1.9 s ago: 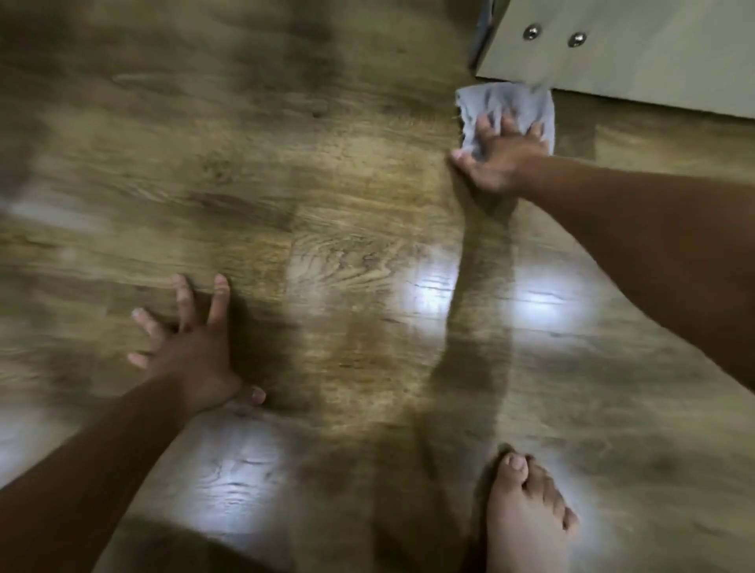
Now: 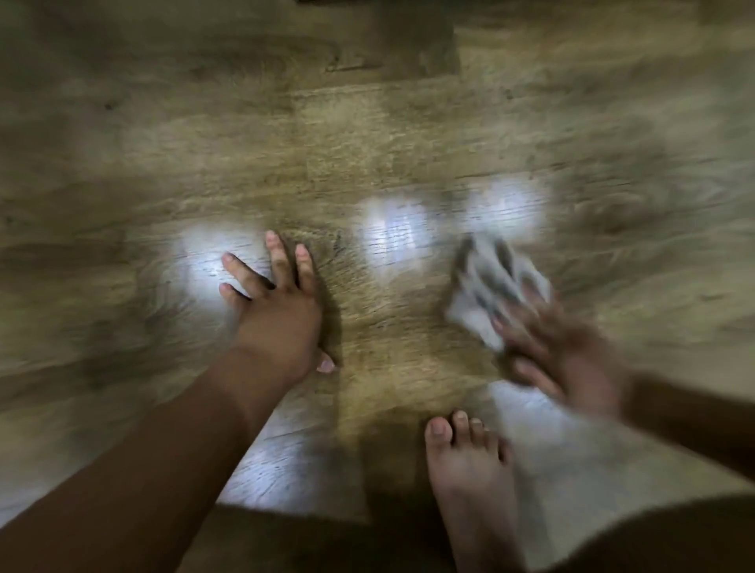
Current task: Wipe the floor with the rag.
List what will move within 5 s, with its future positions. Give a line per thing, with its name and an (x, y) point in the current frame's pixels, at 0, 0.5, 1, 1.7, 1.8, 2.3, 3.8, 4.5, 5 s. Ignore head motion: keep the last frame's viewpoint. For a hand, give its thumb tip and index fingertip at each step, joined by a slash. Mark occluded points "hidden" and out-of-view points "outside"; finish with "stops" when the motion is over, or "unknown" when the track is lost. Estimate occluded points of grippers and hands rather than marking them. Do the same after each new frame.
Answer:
light grey rag: hidden (470, 7) (581, 331) (637, 360) (621, 353) outside (672, 238) outside (691, 68)

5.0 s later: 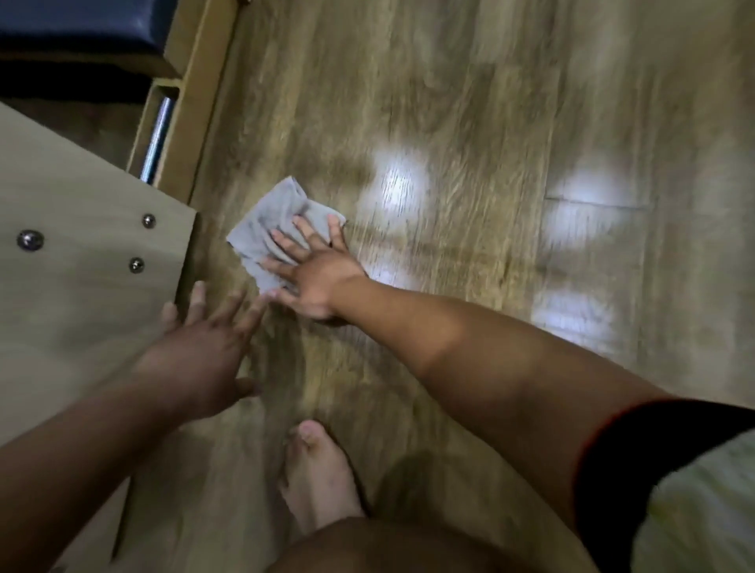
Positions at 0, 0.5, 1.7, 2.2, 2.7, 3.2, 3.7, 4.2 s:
light grey rag: (281, 232) (736, 288) (290, 170) (499, 143) (462, 83) (431, 121) outside outside
left hand: (268, 379)/(265, 284) (337, 284)/(334, 237) (299, 234)/(281, 219) (348, 244)/(328, 215) (337, 235)/(328, 209) (343, 244)/(317, 222) (564, 195)/(581, 92) (640, 268)/(661, 162)
right hand: (268, 289)/(263, 254) (652, 321)/(686, 287) (319, 214)/(310, 188) (457, 180)/(482, 155) (483, 119)/(486, 112) (444, 151)/(431, 141) (671, 182)/(695, 157) outside

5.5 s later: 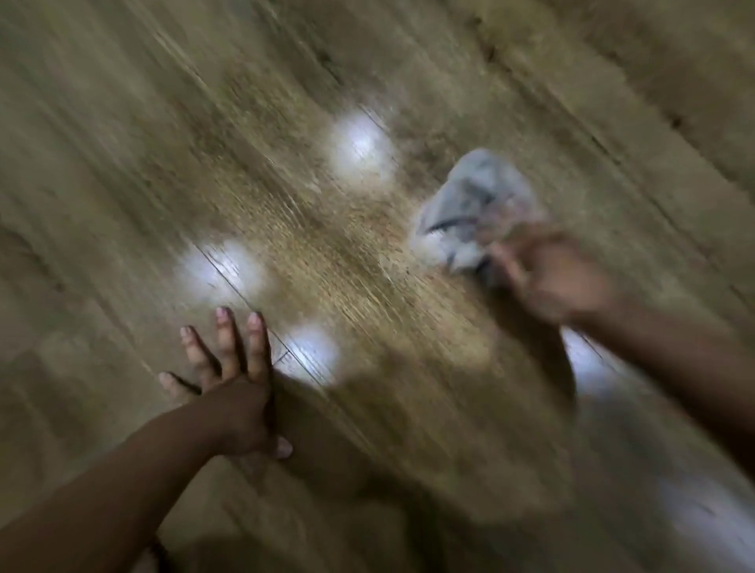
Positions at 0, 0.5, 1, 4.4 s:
light grey rag: (475, 215) (356, 437) hidden (635, 357)
left hand: (295, 466)/(251, 320) (304, 448)/(248, 317) (421, 361)/(377, 261) (350, 154)/(359, 131)
right hand: (503, 236)/(494, 246) (380, 534)/(355, 492) unknown

